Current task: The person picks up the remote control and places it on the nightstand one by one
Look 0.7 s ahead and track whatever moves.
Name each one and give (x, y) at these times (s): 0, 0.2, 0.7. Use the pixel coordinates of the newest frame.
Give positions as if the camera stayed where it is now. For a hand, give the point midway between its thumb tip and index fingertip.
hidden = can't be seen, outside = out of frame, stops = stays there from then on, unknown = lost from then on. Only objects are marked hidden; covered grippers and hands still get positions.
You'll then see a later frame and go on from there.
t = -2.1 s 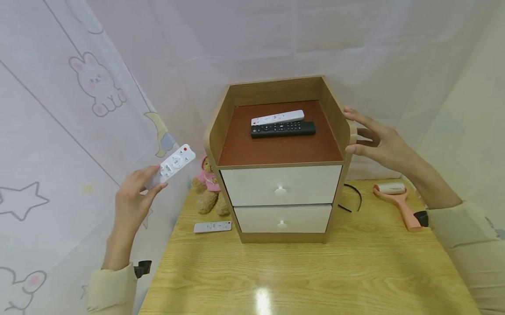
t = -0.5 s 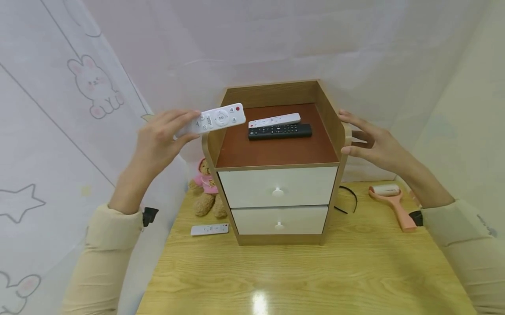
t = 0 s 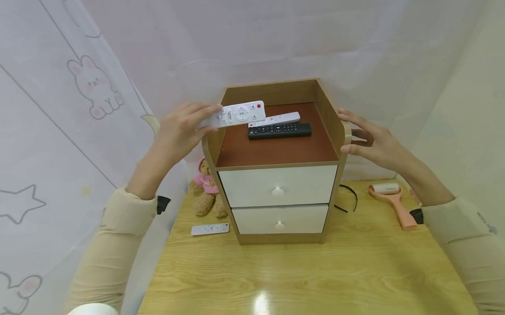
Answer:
white remote control: (235, 115) (244, 115) (259, 120)
left hand: (212, 119) (220, 119) (237, 123)

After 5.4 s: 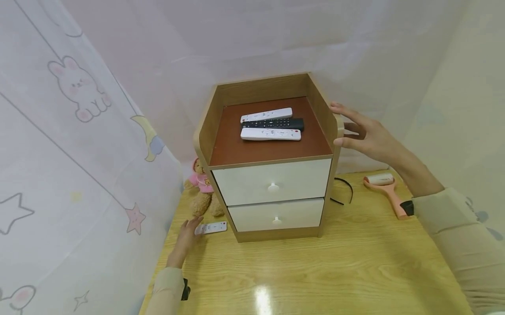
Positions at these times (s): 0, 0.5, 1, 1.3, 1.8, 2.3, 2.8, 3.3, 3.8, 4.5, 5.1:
white remote control: (208, 228) (209, 228) (209, 228) (210, 226) (210, 225) (208, 225) (201, 217) (193, 202) (187, 187) (178, 167) (171, 152)
left hand: (196, 226) (199, 232) (197, 229) (197, 229) (196, 229) (195, 231) (187, 224) (179, 211) (173, 197) (163, 179) (156, 163)

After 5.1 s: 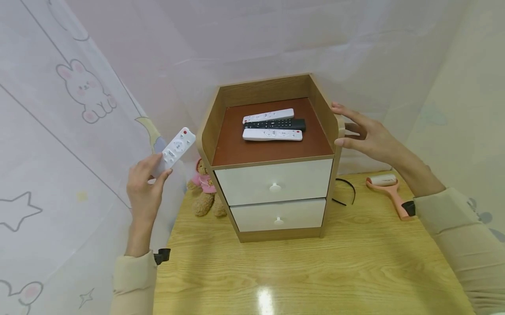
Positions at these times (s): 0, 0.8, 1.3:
white remote control: (174, 151) (173, 126) (194, 111)
left hand: (159, 163) (155, 139) (174, 121)

